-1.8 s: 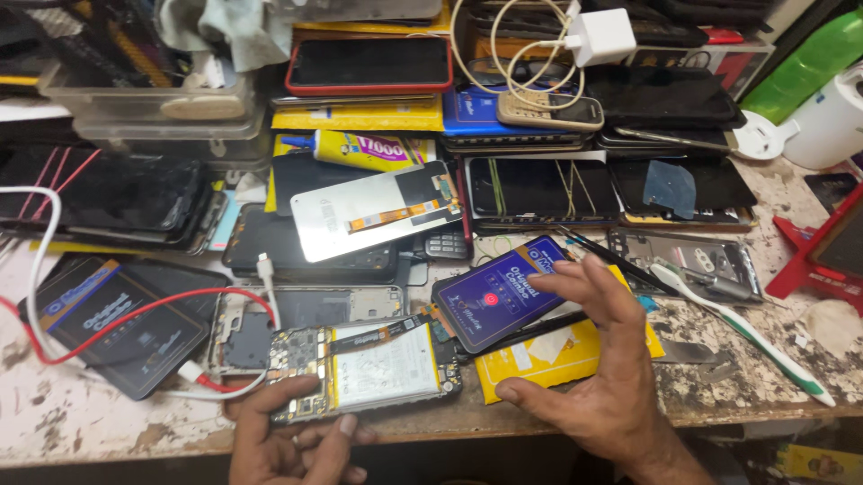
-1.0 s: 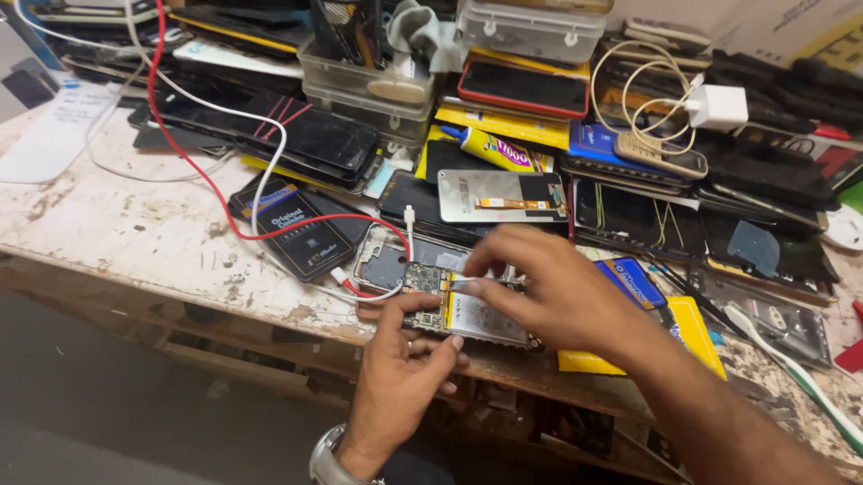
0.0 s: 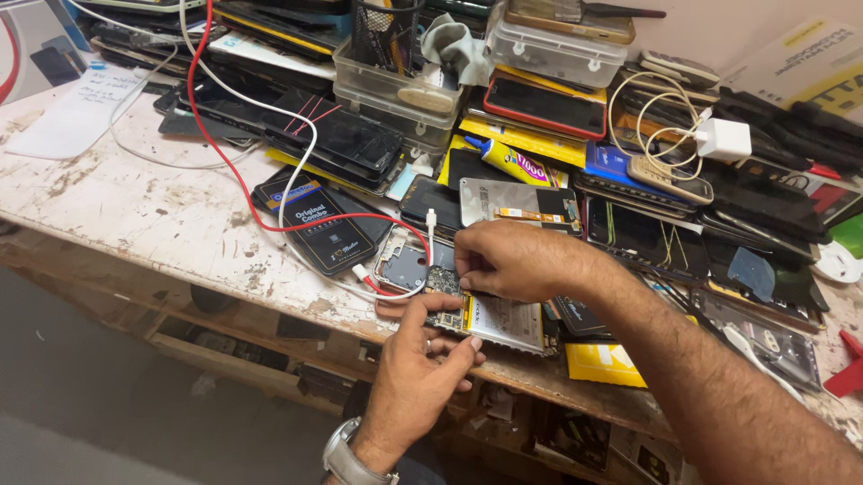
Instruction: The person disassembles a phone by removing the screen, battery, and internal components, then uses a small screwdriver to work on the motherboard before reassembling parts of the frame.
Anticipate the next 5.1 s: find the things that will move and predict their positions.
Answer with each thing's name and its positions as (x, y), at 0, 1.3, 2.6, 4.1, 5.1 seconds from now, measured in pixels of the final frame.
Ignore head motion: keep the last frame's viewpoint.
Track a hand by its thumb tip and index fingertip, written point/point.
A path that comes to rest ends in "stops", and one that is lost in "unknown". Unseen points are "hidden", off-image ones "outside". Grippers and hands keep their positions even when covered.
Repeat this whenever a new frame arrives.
phone midframe with motherboard: (483, 315) (483, 317) (470, 330) (528, 437) (533, 429)
white phone battery with yellow edges: (504, 322) (503, 324) (484, 336) (530, 455) (616, 476)
black replacement screen with printed film and flex cable: (588, 315) (588, 315) (600, 313) (607, 310) (607, 310)
left hand: (475, 340)/(460, 303) (475, 344)/(459, 309) (442, 336)/(411, 281) (486, 395)/(555, 393) (485, 378)/(566, 395)
right hand: (470, 288)/(473, 278) (468, 299)/(471, 287) (602, 355)/(570, 283) (564, 450)/(569, 408) (687, 477)/(717, 460)

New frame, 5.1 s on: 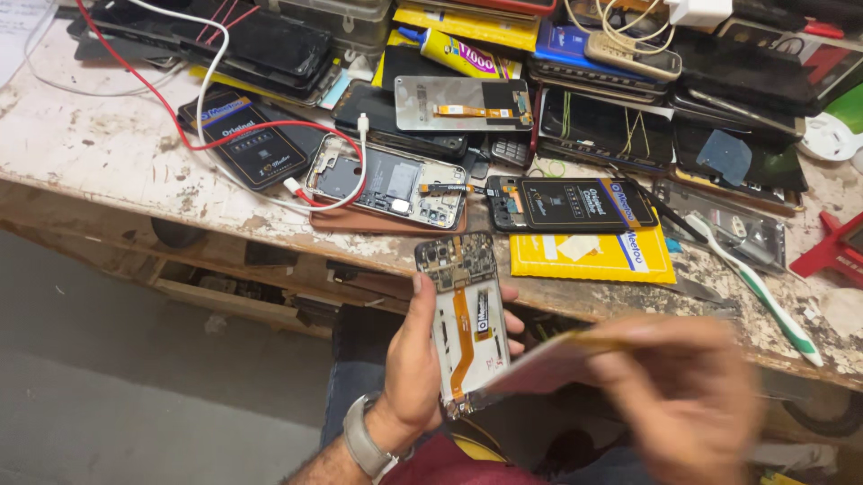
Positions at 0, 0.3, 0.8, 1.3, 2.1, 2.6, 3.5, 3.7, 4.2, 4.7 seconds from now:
phone midframe with motherboard: (465, 323) (463, 314) (466, 311) (488, 304) (523, 300) (638, 271) (677, 253) (667, 250) (672, 249) (678, 256)
white phone battery with yellow edges: (553, 361) (776, 297) (750, 289) (752, 297) stops
yellow-backed Meetoo phone screen: hidden hidden hidden hidden (477, 312) (455, 323) (399, 331) (391, 332) (388, 327) (387, 318)
left hand: (412, 277)/(502, 289) (394, 259)/(502, 271) (396, 255)/(496, 255) (424, 261)/(519, 262) (426, 268)/(513, 259) (392, 272)/(473, 253) (308, 291)/(412, 248) (300, 293)/(409, 250) (295, 288)/(404, 246) (287, 278)/(399, 234)
right hand: (621, 355)/(650, 336) (834, 287)/(845, 273) (790, 277)/(799, 275) (498, 406)/(532, 318) (538, 399)/(533, 324) (668, 374)/(619, 279) (685, 271)/(636, 273) (685, 272)/(628, 268) (686, 270)/(635, 272) (696, 275)/(642, 268)

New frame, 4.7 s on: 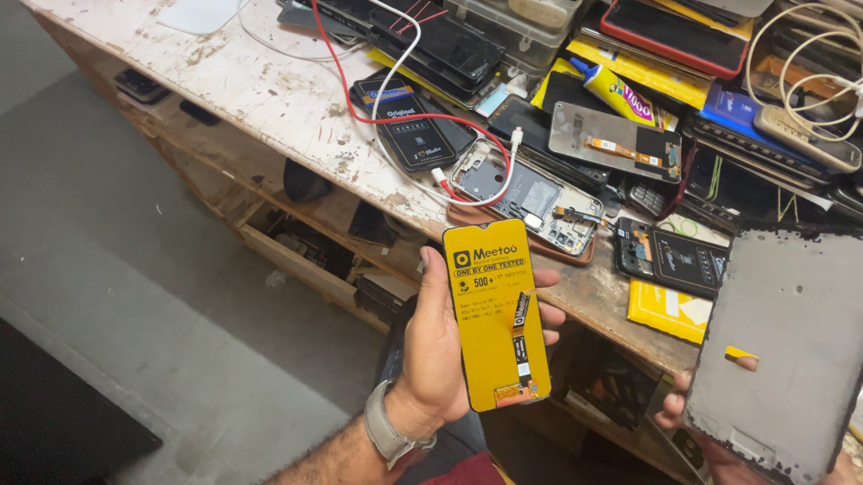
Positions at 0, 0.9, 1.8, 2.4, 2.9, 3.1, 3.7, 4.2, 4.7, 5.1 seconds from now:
phone midframe with motherboard: (782, 350) (788, 362) (790, 365) (785, 361) (783, 360) (782, 363) (794, 375) (758, 360) (754, 361) (769, 371)
yellow-backed Meetoo phone screen: (496, 315) (514, 318) (506, 317) (502, 317) (498, 318) (494, 320) (504, 309) (324, 372) (301, 266) hidden
left hand: (420, 251)/(525, 242) (552, 352)/(556, 278) (539, 346)/(546, 281) (532, 349)/(540, 277) (527, 349)/(536, 275) (524, 350)/(534, 279) (534, 339)/(544, 268) (326, 355)/(336, 339) (289, 279)/(294, 277) (343, 306)/(341, 300)
right hand: (801, 376)/(734, 352) (814, 376)/(732, 351) (818, 390)/(736, 350) (806, 385)/(738, 359) (809, 387)/(742, 363) (810, 383)/(733, 354) (814, 390)/(741, 359) (782, 358)/(719, 331) (766, 346)/(708, 319) (754, 345)/(700, 316)

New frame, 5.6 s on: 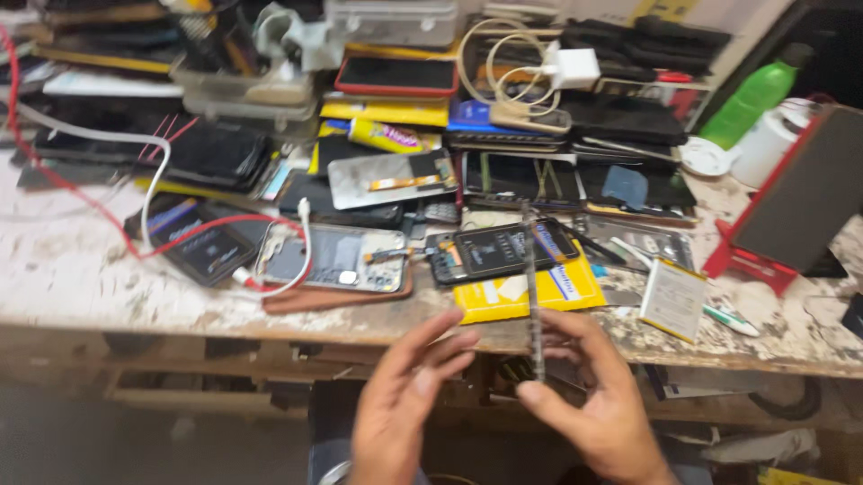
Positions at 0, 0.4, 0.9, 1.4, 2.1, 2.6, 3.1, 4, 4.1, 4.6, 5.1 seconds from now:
phone midframe with motherboard: (534, 296) (506, 284) (495, 291) (485, 297) (487, 301) (490, 300) (496, 293) (490, 307) (490, 307) (472, 333) (490, 361)
left hand: (421, 371)/(435, 323) (490, 302)/(500, 275) (479, 275)/(487, 256) (468, 255)/(483, 251) (468, 262)/(483, 257) (492, 296)/(480, 261) (481, 292)/(443, 231) (481, 291)/(454, 236) (480, 292)/(452, 237) (482, 310)/(473, 266) (511, 349)/(494, 295)
right hand: (530, 387)/(540, 313) (519, 371)/(558, 301) (544, 354)/(540, 318) (538, 356)/(533, 318) (501, 367)/(512, 321) (511, 370)/(514, 319) (508, 372)/(524, 331) (493, 385)/(511, 339) (493, 386)/(511, 340) (521, 394)/(516, 338) (538, 350)/(530, 347)

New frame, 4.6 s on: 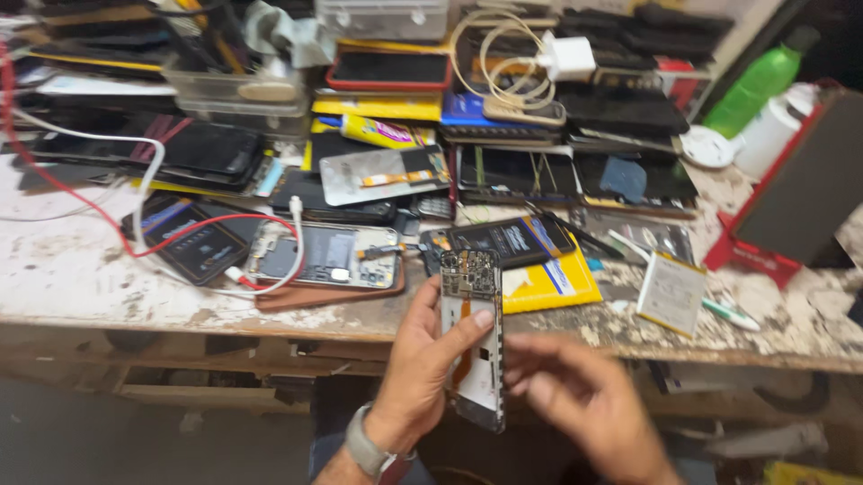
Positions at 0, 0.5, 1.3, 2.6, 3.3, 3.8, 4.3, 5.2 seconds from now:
phone midframe with motherboard: (473, 337) (493, 365) (500, 366) (493, 363) (484, 358) (488, 374) (490, 381) (486, 376)
left hand: (482, 313)/(473, 270) (514, 352)/(496, 298) (518, 356)/(504, 303) (515, 349)/(497, 298) (493, 338)/(468, 296) (493, 349)/(478, 303) (502, 356)/(488, 309) (500, 352)/(483, 301)
right hand: (526, 397)/(520, 341) (542, 352)/(535, 349) (545, 354)/(542, 353) (537, 359)/(535, 357) (533, 357)/(525, 333) (538, 363)/(529, 353) (539, 371)/(533, 370) (536, 368)/(530, 364)

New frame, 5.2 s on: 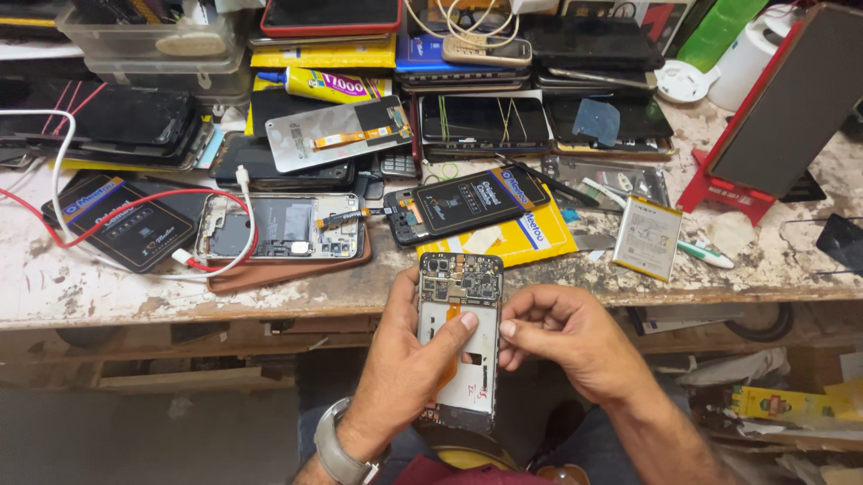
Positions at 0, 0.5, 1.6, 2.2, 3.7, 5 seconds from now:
phone midframe with motherboard: (457, 342) (477, 282) (477, 275) (477, 277) (478, 283) (476, 284)
left hand: (469, 318)/(449, 265) (484, 261)/(459, 216) (486, 259)/(462, 211) (486, 260)/(460, 210) (488, 264)/(463, 213) (471, 266)/(447, 209)
right hand: (509, 329)/(503, 325) (515, 232)/(517, 211) (511, 227)/(520, 223) (512, 228)/(519, 224) (515, 253)/(515, 238) (629, 182)/(635, 175)

